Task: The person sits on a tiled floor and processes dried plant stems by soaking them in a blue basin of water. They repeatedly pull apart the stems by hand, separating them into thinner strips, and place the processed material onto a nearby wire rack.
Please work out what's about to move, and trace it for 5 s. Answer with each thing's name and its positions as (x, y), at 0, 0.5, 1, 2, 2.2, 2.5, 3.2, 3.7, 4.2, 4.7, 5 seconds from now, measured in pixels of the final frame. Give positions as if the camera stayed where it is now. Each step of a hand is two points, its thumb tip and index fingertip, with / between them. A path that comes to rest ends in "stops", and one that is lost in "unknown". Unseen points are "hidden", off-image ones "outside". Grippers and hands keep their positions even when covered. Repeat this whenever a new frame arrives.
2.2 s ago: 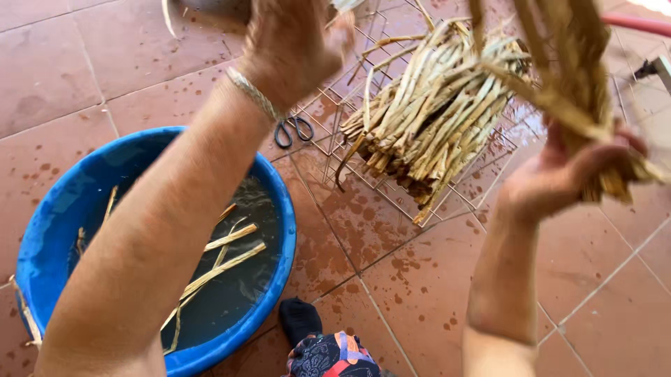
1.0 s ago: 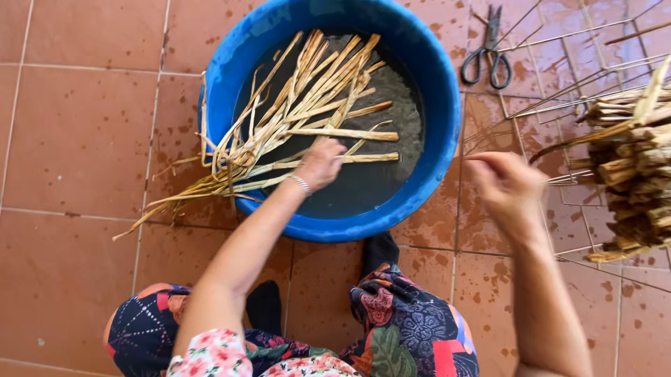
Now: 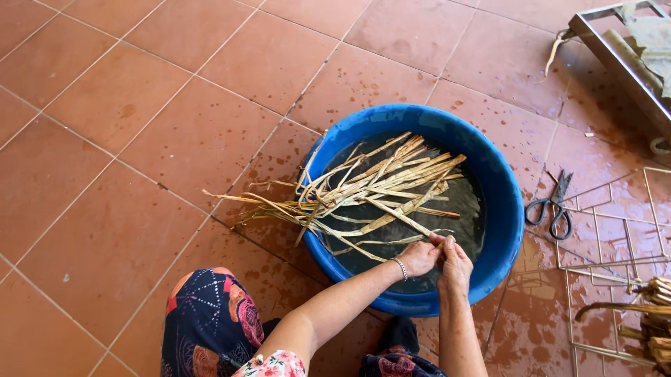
aligned bundle of dried plant stems: (398, 215) (415, 233) (446, 254) (406, 269) (405, 270) (400, 231) (402, 237) (438, 228) (463, 252) (424, 282) (426, 282)
left hand: (443, 248)/(439, 255) (468, 265)/(462, 264) (453, 276)/(446, 272) (431, 242)/(435, 231) (433, 232)/(432, 229) (456, 233)/(448, 236) (486, 235)/(475, 235) (487, 241)/(475, 243) (400, 267)/(395, 268) (436, 254)/(441, 244) (408, 282)/(410, 268)
right hand: (453, 240)/(440, 240) (504, 221)/(500, 225) (540, 217)/(537, 224) (496, 247)/(486, 249) (486, 253)/(475, 253) (488, 226)/(480, 225) (503, 217)/(494, 217) (579, 196)/(572, 198) (631, 223)/(623, 226) (476, 243)/(478, 248) (460, 245)/(463, 250)

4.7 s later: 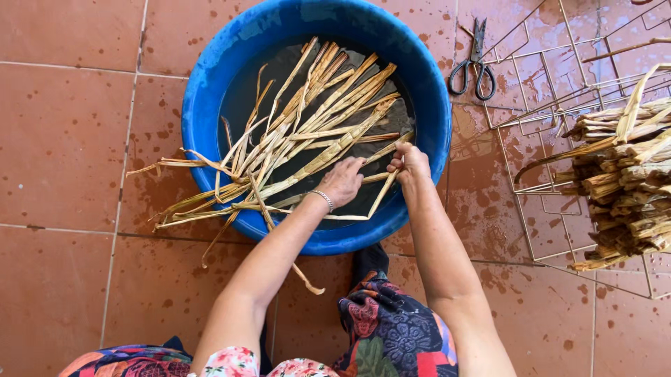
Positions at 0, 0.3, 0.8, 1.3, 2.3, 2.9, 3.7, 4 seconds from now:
aligned bundle of dried plant stems: (362, 199) (363, 199) (364, 193) (379, 175) (405, 173) (371, 191) (365, 185) (375, 167)
left hand: (359, 177)/(362, 163) (345, 207)/(344, 191) (375, 155)/(372, 156) (381, 180)/(375, 184) (312, 169)/(320, 158) (349, 166)/(349, 164) (376, 139)/(372, 142) (374, 160)/(369, 167)
right hand: (399, 142)/(402, 146) (385, 149)/(389, 153) (387, 133)/(380, 135) (451, 101)/(446, 105) (471, 82)/(463, 91) (402, 118)/(397, 123) (383, 120)/(374, 123) (423, 106)/(415, 111)

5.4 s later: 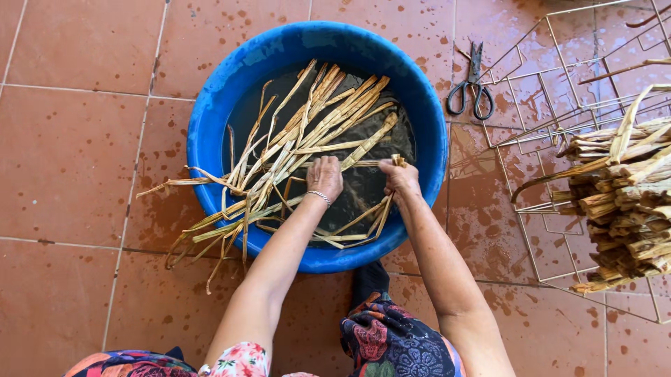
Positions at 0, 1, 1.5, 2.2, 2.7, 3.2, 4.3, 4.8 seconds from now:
aligned bundle of dried plant stems: (372, 215) (373, 195) (359, 187) (369, 166) (387, 176) (370, 201) (357, 204) (362, 169)
left hand: (336, 171)/(335, 165) (372, 149)/(371, 147) (366, 155)/(371, 159) (356, 177)/(355, 191) (326, 215)/(319, 220) (264, 219)/(265, 219) (353, 151)/(354, 145) (357, 167)/(355, 171)
right hand: (381, 163)/(384, 163) (382, 139)/(377, 134) (384, 119)/(377, 124) (429, 81)/(432, 83) (493, 94)/(502, 94) (434, 140)/(430, 145) (365, 136)/(359, 136) (422, 108)/(418, 108)

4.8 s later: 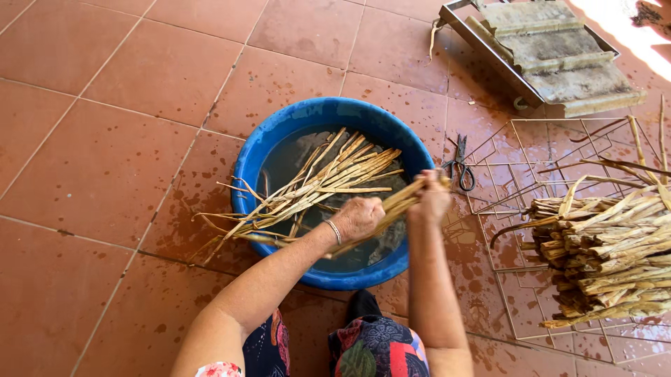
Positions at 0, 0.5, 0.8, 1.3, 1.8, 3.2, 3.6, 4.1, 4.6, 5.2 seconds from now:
aligned bundle of dried plant stems: (383, 212) (416, 207) (423, 220) (371, 260) (375, 252) (401, 208) (393, 215) (362, 255) (366, 242) (362, 238)
left hand: (382, 205)/(378, 210) (377, 224)/(370, 228) (332, 248)/(329, 247) (328, 239)/(324, 241) (342, 225)/(339, 226) (352, 224)/(349, 235) (311, 238)/(307, 243) (344, 193)/(340, 187) (356, 210)/(354, 211) (369, 200)/(366, 205)
right hand: (432, 173)/(429, 173) (515, 160)/(520, 160) (518, 179)/(524, 178) (401, 199)/(405, 207) (394, 197)/(396, 200) (488, 166)/(489, 167) (472, 184)/(467, 186) (371, 215)/(376, 216) (397, 194)/(390, 195) (378, 189)/(372, 190)

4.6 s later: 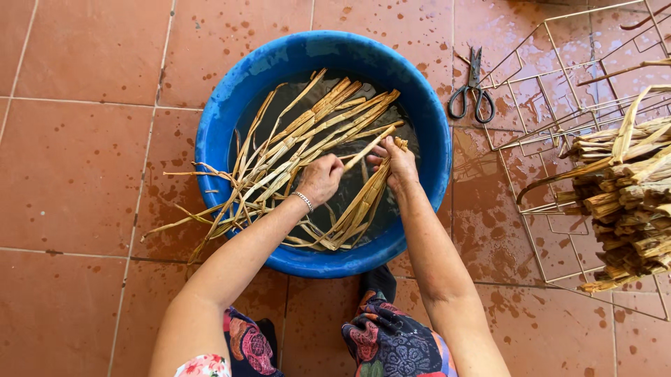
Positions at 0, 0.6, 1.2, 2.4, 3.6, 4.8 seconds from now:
aligned bundle of dried plant stems: (362, 199) (350, 204) (381, 161) (355, 219) (368, 189) (384, 165)
left hand: (341, 169)/(339, 170) (352, 159)/(350, 163) (337, 196)/(335, 203) (316, 155)/(314, 149) (370, 149)/(369, 148) (342, 187)/(342, 204)
right hand: (390, 137)/(382, 138) (359, 145)/(352, 147) (471, 103)/(464, 109) (341, 182)/(342, 185) (387, 134)/(377, 128) (453, 77)/(461, 80)

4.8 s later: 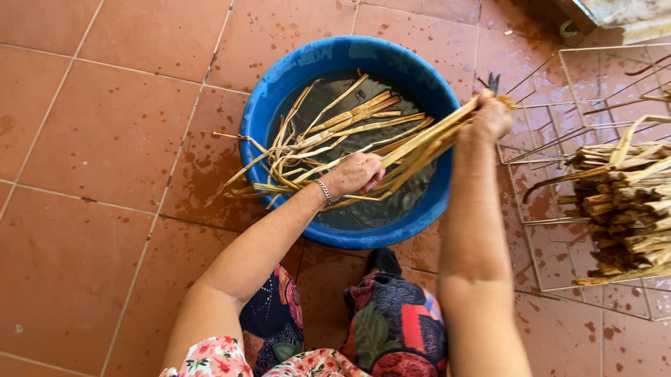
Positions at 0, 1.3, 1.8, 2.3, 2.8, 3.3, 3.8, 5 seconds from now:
aligned bundle of dried plant stems: (414, 155) (473, 147) (407, 181) (386, 197) (385, 180) (374, 192) (411, 165) (435, 171)
left hand: (381, 162)/(377, 179) (320, 182)/(320, 190) (360, 152)/(361, 150) (360, 149)/(357, 155) (375, 163)/(376, 159) (387, 149)/(384, 155) (385, 168)/(383, 182) (323, 195)/(320, 199)
right hand: (481, 90)/(488, 93) (628, 85)/(614, 91) (427, 127)/(435, 128) (396, 156)/(399, 155) (410, 136)/(407, 136) (391, 144)/(387, 143) (451, 119)/(452, 121) (519, 138)/(523, 139)

